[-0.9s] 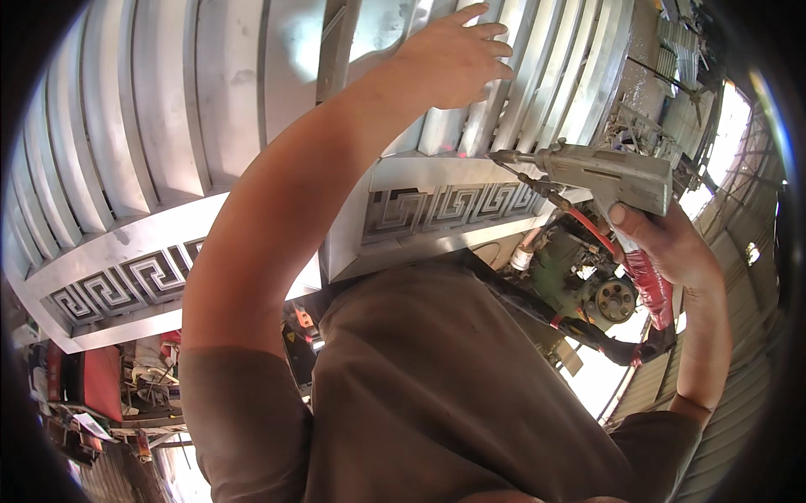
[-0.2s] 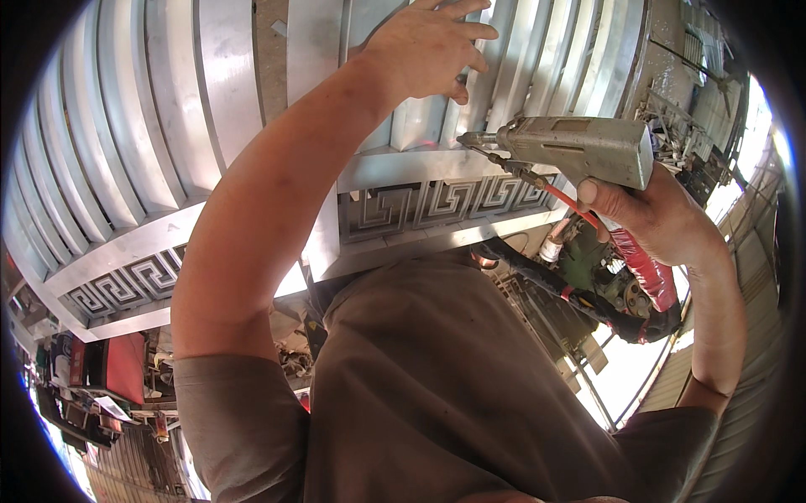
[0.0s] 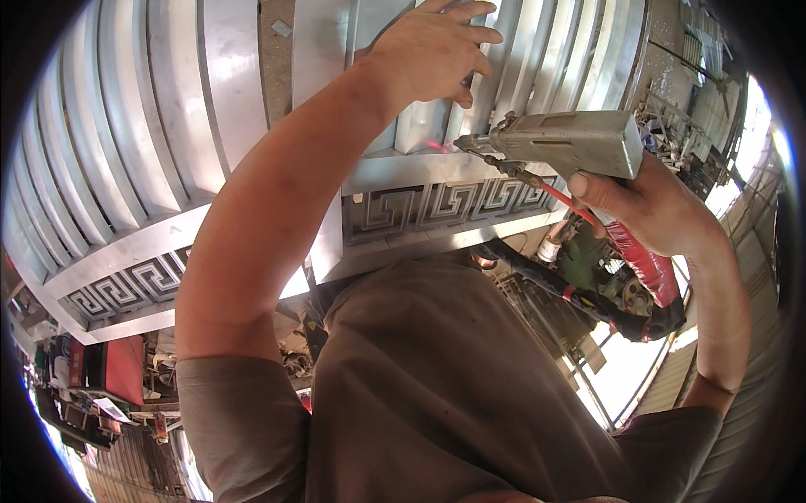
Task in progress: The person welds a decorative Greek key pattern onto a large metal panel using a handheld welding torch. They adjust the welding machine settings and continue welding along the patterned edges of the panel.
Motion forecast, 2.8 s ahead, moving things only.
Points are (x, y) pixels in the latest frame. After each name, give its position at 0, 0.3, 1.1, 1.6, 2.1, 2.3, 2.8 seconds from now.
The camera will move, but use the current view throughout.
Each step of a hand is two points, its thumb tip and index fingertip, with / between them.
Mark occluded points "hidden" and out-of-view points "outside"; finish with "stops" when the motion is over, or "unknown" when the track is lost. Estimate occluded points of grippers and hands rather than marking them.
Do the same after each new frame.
silver handheld welding torch with red grip: (573, 145) (552, 130) (537, 124) (535, 125) (543, 128) (545, 131) (572, 148)
left hand: (466, 103)/(476, 77) (465, 104)/(478, 79) (467, 101)/(486, 73) (467, 99)/(495, 66) (469, 95)/(491, 70) (468, 94)/(489, 71) (472, 95)/(485, 75)
right hand: (571, 178)/(561, 173) (548, 165)/(547, 167) (523, 166)/(536, 152) (524, 163)/(536, 159) (525, 173)/(540, 157) (528, 171)/(541, 152) (564, 190)/(575, 156)

